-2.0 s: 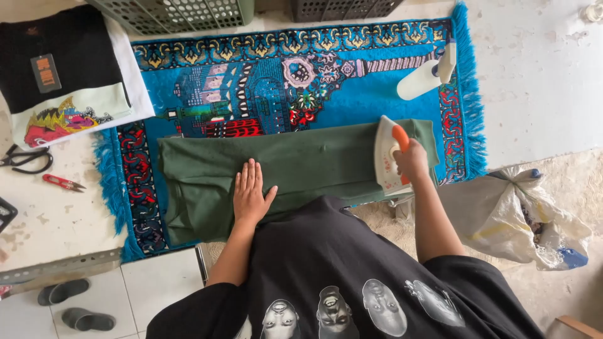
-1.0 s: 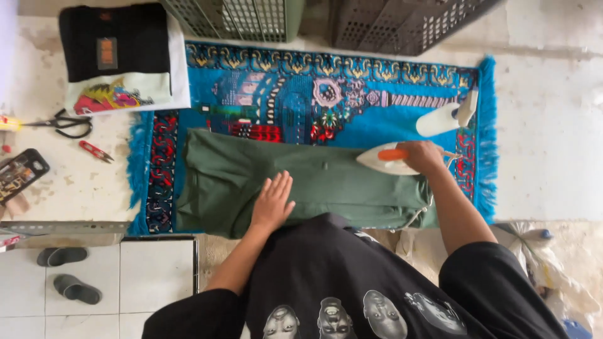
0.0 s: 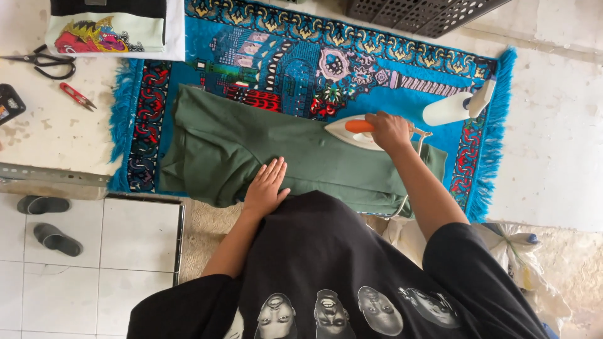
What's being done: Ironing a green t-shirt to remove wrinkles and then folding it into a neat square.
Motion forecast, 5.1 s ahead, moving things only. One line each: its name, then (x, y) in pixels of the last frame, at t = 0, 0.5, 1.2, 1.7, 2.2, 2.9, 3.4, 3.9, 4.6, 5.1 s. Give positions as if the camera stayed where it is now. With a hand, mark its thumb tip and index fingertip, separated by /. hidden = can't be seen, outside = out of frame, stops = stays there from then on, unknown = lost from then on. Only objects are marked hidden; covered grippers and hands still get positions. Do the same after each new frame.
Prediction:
white iron with orange handle: (364, 131) (388, 139) (390, 139) (335, 126) (384, 136) (328, 124) (399, 141) (339, 128) (380, 140) (412, 172)
left hand: (289, 191)/(285, 163) (273, 193)/(265, 165) (271, 190)/(285, 168) stops
right hand: (376, 128)/(366, 122) (397, 136)/(391, 125) (402, 136)/(393, 126) (344, 122)/(335, 110) (398, 134)/(386, 123) (340, 118)/(329, 113) (412, 140)/(406, 128) (351, 125)/(340, 112) (389, 144)/(384, 131) (415, 172)/(424, 168)

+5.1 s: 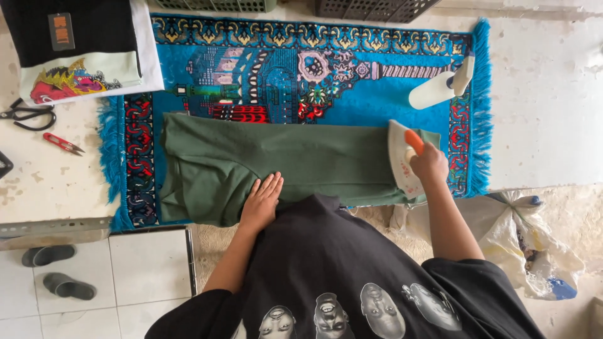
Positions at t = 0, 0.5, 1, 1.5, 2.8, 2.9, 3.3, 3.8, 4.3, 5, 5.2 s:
white iron with orange handle: (409, 158) (367, 171) (367, 160) (320, 182) (315, 154) (310, 159) (376, 166) (315, 164) (302, 173) (289, 172) (301, 177)
left hand: (276, 202)/(282, 178) (275, 201)/(278, 181) (272, 201)/(272, 176) (261, 179)/(249, 155) (255, 146)/(248, 125) (255, 147)/(248, 126) (254, 146)/(248, 126) (255, 145)/(248, 124) (219, 164)/(199, 145) (200, 156)/(182, 137) (197, 160)/(174, 142)
right hand: (412, 158)/(420, 152) (367, 176)/(370, 169) (365, 162)/(376, 158) (323, 193)/(324, 177) (318, 160)/(320, 152) (315, 163)/(315, 156) (378, 171)/(383, 158) (321, 171)/(325, 159) (310, 182)/(307, 168) (291, 178)/(297, 166) (304, 183)/(309, 172)

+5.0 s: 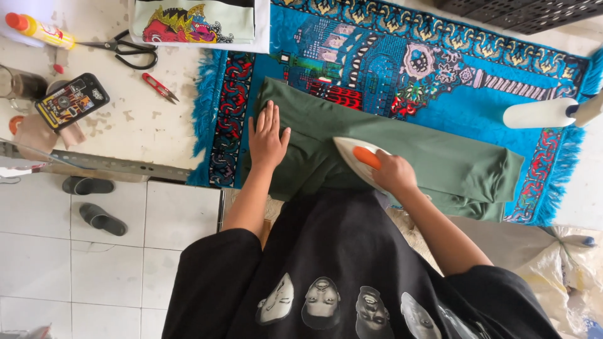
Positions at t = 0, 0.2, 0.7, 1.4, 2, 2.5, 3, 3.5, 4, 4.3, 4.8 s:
white iron with orange handle: (367, 164) (377, 171) (311, 126) (303, 117) (345, 98) (314, 101) (306, 104) (298, 101) (299, 103) (298, 98) (296, 94)
left hand: (288, 129)/(276, 106) (288, 133)/(271, 110) (288, 151)/(265, 129) (284, 151)/(265, 128) stops
right hand: (370, 170)/(377, 160) (380, 178)/(386, 167) (319, 131)/(322, 121) (309, 122)/(314, 110) (354, 104)/(354, 90) (324, 101)/(319, 93) (313, 104)/(312, 96) (304, 105)/(306, 94) (302, 106)/(302, 96) (301, 102)/(303, 93) (295, 95)/(304, 87)

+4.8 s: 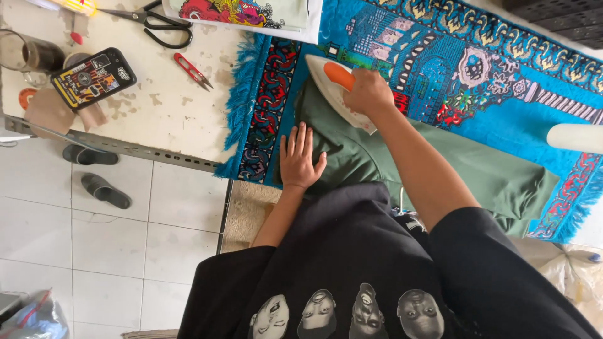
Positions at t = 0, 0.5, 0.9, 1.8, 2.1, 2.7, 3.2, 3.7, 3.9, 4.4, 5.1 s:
white iron with orange handle: (342, 91) (337, 94) (333, 93) (393, 113) (383, 164) (380, 169) (382, 173) (398, 151) (382, 168) (395, 158) (384, 160)
right hand: (343, 93)/(351, 83) (339, 99)/(347, 89) (334, 96)/(346, 87) (387, 124)/(403, 116) (383, 169)/(394, 162) (377, 176)/(393, 170) (378, 179)/(396, 178) (394, 148)/(409, 154) (380, 174)/(395, 172) (391, 160)/(408, 165) (381, 165)/(397, 165)

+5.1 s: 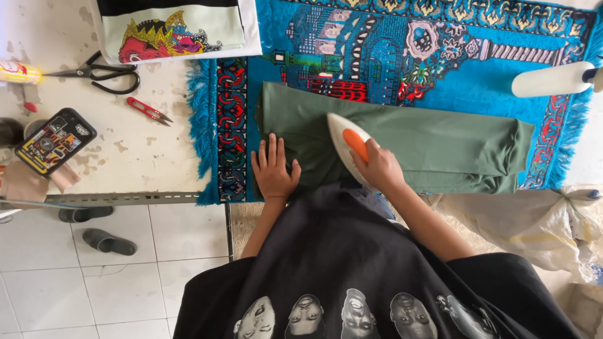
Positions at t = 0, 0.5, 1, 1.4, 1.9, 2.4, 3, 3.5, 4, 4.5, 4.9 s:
white iron with orange handle: (354, 151) (364, 144) (350, 144) (381, 146) (345, 127) (427, 141) (555, 209) outside (596, 161) (596, 166) (596, 166)
green t-shirt: (388, 147) (388, 147) (388, 147) (388, 147) (388, 147) (388, 147) (388, 147) (386, 149) (413, 154) (419, 164) (408, 156)
left hand: (294, 161)/(282, 138) (294, 160)/(282, 137) (295, 161)/(283, 137) (296, 160)/(283, 137) (295, 160)/(282, 138) (297, 159)/(285, 138) (290, 194)/(253, 207) (294, 204)/(291, 210) (313, 225)/(300, 219) (333, 223)/(312, 221) (332, 175)/(318, 173)
right hand: (352, 156)/(367, 153) (358, 145)/(376, 147) (342, 148)/(359, 147) (375, 148)/(391, 148) (338, 127)/(356, 123) (423, 133)/(440, 140) (556, 202)/(551, 208) (599, 145)/outside (555, 156)/outside (442, 172)/(442, 163) (381, 224)/(373, 205)

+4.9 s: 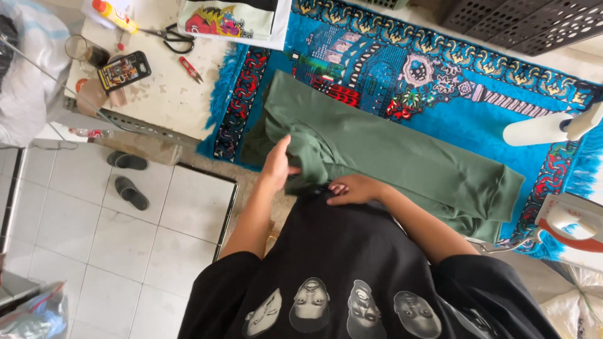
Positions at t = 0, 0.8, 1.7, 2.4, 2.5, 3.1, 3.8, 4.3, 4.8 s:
left hand: (292, 132)/(290, 140) (315, 174)/(304, 174) (280, 125)/(274, 108) (274, 108)/(274, 110) (277, 105)/(274, 108) (284, 87)/(272, 96) (335, 169)/(332, 155) (330, 165)/(331, 163) (323, 176)/(323, 175)
right hand: (328, 200)/(332, 189) (330, 187)/(335, 180) (429, 186)/(442, 161) (460, 199)/(472, 184) (484, 185)/(486, 207) (474, 188)/(471, 190) (495, 160)/(494, 168) (393, 183)/(397, 171) (405, 192)/(396, 185)

